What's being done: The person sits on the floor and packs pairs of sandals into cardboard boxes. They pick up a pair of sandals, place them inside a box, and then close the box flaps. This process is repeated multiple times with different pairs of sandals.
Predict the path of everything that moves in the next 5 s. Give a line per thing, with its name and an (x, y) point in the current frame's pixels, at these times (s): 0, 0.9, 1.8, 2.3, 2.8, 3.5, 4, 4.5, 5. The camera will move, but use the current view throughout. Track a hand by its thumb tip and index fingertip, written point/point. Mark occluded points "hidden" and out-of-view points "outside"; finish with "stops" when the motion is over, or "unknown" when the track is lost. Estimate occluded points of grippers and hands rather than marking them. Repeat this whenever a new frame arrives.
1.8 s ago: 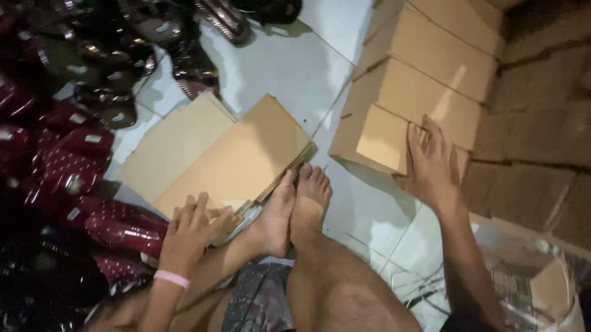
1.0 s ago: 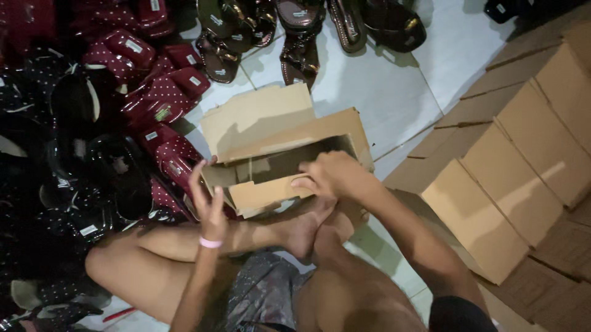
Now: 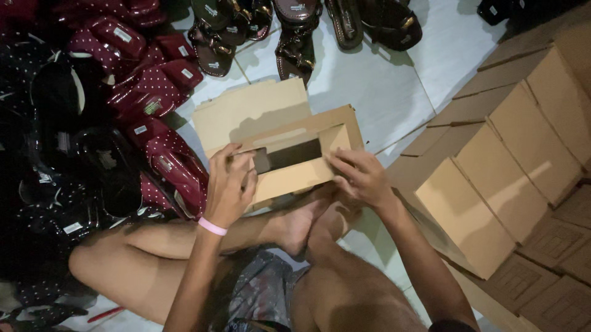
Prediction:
brown cardboard shoe box: (290, 164) (290, 167) (288, 136) (287, 136) (287, 139) (280, 140) (280, 140) (249, 161) (262, 156)
glossy dark brown sandal: (218, 13) (218, 13) outside outside (183, 8) (294, 132) (295, 153) (277, 165) (278, 142)
glossy dark brown sandal: (212, 49) (212, 49) (209, 29) (230, 28) (180, 44) (353, 141) (424, 145) (403, 154) (387, 146)
left hand: (253, 173)/(251, 152) (240, 161)/(232, 152) (196, 6)/outside (225, 7)/(212, 10) (194, 12)/(175, 20) (273, 179)/(273, 127) (277, 162)/(290, 137) (246, 172)/(255, 147) (269, 171)/(266, 127)
right hand: (336, 177)/(332, 159) (332, 160)/(338, 130) (335, 162)/(336, 146) (334, 163)/(331, 145) (329, 163)/(329, 147) (436, 127)/(412, 95) (497, 152)/(479, 144) (478, 150)/(469, 140) (454, 138)/(446, 126)

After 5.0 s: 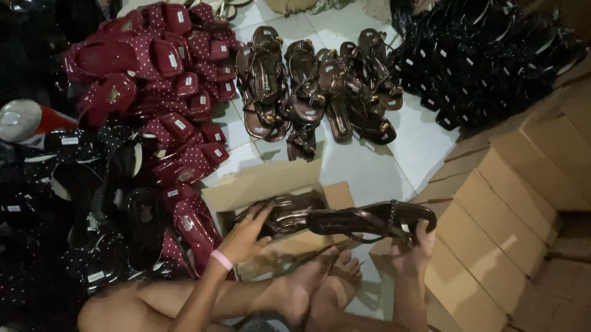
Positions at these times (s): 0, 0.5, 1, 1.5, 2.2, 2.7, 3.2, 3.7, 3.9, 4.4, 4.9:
brown cardboard shoe box: (270, 212) (270, 212) (278, 214) (266, 212) (271, 207) (287, 209) (283, 210) (285, 214) (286, 213) (281, 218) (275, 220)
glossy dark brown sandal: (371, 222) (309, 222) (286, 215) (270, 213) (281, 216) stops
left hand: (271, 240)/(273, 201) (269, 246)/(281, 224) (265, 249)/(255, 235) (241, 249)/(235, 231) (224, 234)/(215, 214) (240, 235)/(234, 204) (247, 231)/(233, 199) (254, 243)/(233, 211) (253, 238)/(233, 205) (250, 239)/(230, 204) (250, 242)/(227, 206)
right hand: (426, 221)/(419, 211) (356, 204)/(368, 194) (326, 218)/(321, 204) (311, 220)/(304, 194) (328, 217)/(336, 190) (338, 230)/(338, 202) (330, 223)/(331, 194) (321, 229)/(332, 198) (318, 224)/(331, 199) (261, 197)/(254, 157) (260, 208)/(250, 189)

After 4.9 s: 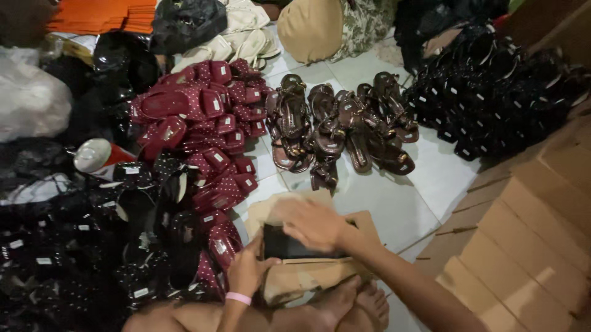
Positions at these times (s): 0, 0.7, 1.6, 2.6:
brown cardboard shoe box: (305, 240) (298, 260) (298, 254) outside
left hand: (279, 264)/(258, 230) (285, 284)/(291, 274) (278, 277)/(286, 270) (279, 301)/(298, 289)
right hand: (289, 231)/(279, 213) (324, 282)/(303, 266) (301, 283)/(296, 243) (523, 227)/(543, 205)

